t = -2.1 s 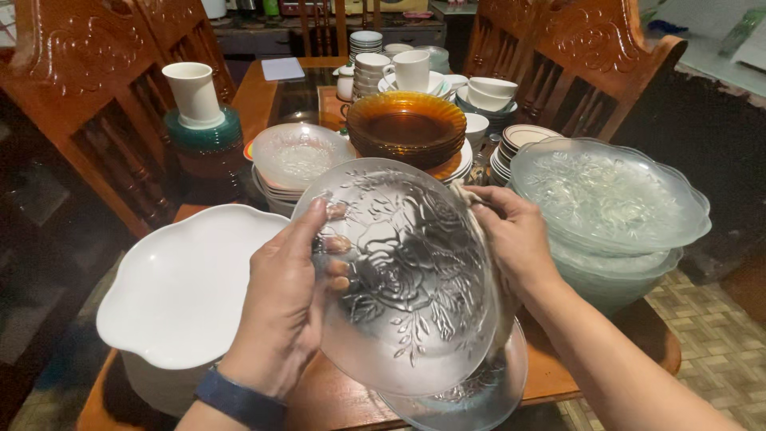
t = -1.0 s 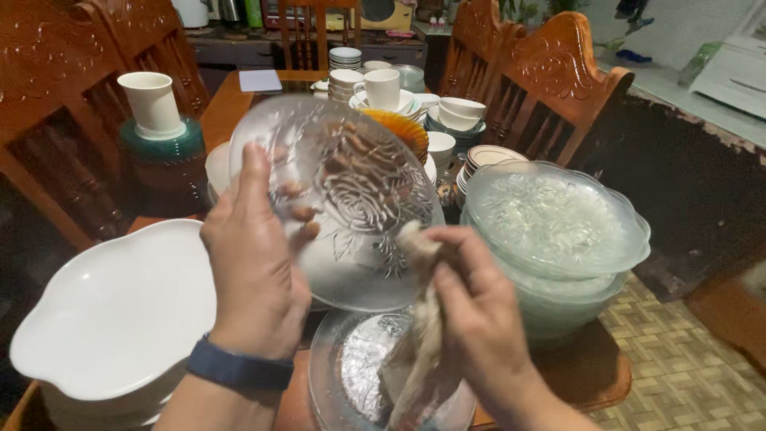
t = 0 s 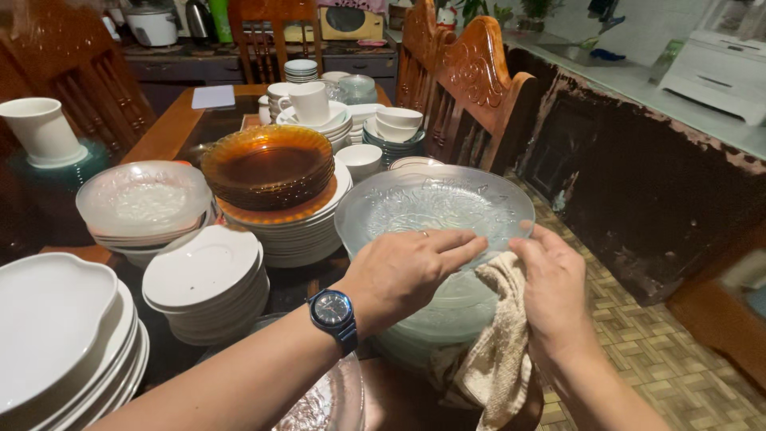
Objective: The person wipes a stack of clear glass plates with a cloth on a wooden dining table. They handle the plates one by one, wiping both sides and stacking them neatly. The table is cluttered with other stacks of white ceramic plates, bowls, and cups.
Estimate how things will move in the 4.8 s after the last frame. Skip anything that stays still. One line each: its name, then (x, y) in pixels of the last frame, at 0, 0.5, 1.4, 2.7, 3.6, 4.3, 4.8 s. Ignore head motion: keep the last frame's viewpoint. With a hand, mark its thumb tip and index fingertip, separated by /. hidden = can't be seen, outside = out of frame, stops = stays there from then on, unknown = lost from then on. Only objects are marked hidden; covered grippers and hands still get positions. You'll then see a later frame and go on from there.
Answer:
clear glass plate with rose pattern: (434, 218) (445, 229) (438, 235) (447, 236) stops
clear glass plate with rose pattern: (305, 401) (305, 401) (305, 401) (281, 408) (292, 414) (266, 415) (255, 426)
beige wiping cloth: (497, 341) (533, 357) (536, 358) (350, 396) (298, 397) (137, 413) (95, 403)
left hand: (447, 262)/(484, 240) (497, 300)/(496, 263) (372, 236)/(350, 217) (215, 417)/(204, 401) outside/(157, 415) outside/(132, 352) outside/(117, 347)
right hand: (516, 241)/(508, 221) (526, 263)/(548, 235) (526, 259)/(516, 254) (296, 313)/(296, 309) (226, 416)/(208, 388) (114, 406)/(121, 378) (82, 373)/(85, 345)

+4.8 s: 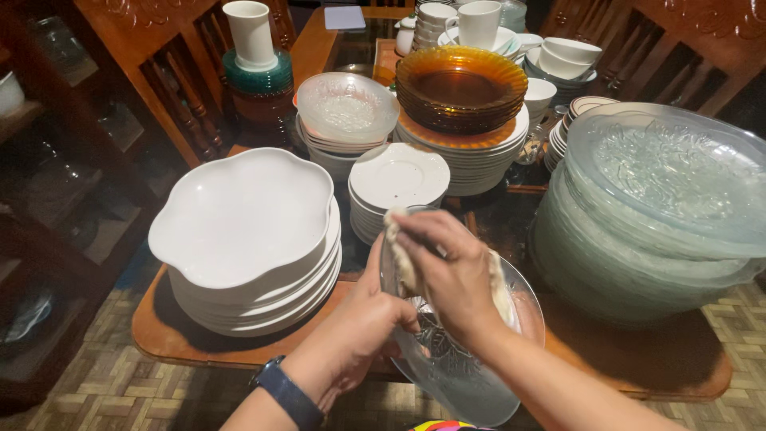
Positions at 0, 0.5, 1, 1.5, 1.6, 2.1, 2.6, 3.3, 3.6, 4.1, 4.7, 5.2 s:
clear glass plate with rose pattern: (445, 326) (447, 321) (455, 341) (446, 338) (447, 335) (445, 328) (441, 331) (424, 306) (410, 290) (416, 297) stops
beige wiping cloth: (413, 269) (439, 268) (461, 245) (409, 260) (421, 264) (431, 265) (413, 254) (419, 238) (442, 265) (441, 255) (442, 272) (459, 267)
left hand: (413, 321)/(399, 228) (423, 324)/(400, 220) (424, 321)/(409, 250) (414, 332)/(397, 245) (412, 335)/(397, 246) (413, 337)/(402, 235) (409, 335)/(402, 227) (378, 309)/(388, 211) (370, 313)/(369, 222) (382, 333)/(374, 234) (395, 340)/(384, 213) (407, 319)/(380, 215)
right hand: (404, 242)/(398, 219) (424, 209)/(428, 201) (393, 250)/(386, 235) (394, 254)/(382, 231) (400, 232)/(393, 213) (408, 226)/(398, 200) (400, 237)/(390, 214) (401, 190)/(406, 173) (420, 234)/(422, 224) (414, 225)/(417, 206) (412, 180)/(417, 167) (422, 168)/(432, 161)

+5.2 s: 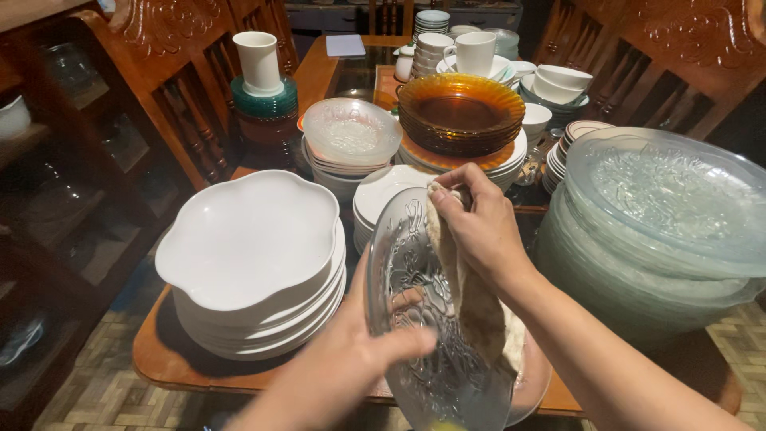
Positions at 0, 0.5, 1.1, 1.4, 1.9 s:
clear glass plate with rose pattern: (438, 321) (432, 316) (428, 302) (428, 302) (432, 310)
beige wiping cloth: (473, 287) (442, 248) (457, 257) (456, 257) (435, 250)
left hand: (429, 339)/(397, 237) (386, 299)/(389, 197) (388, 303)/(382, 204) (389, 306)/(385, 205) (399, 303)/(392, 199)
right hand: (436, 191)/(444, 185) (407, 192)/(405, 170) (423, 170)/(425, 154) (422, 171)/(424, 155) (412, 181)/(415, 164)

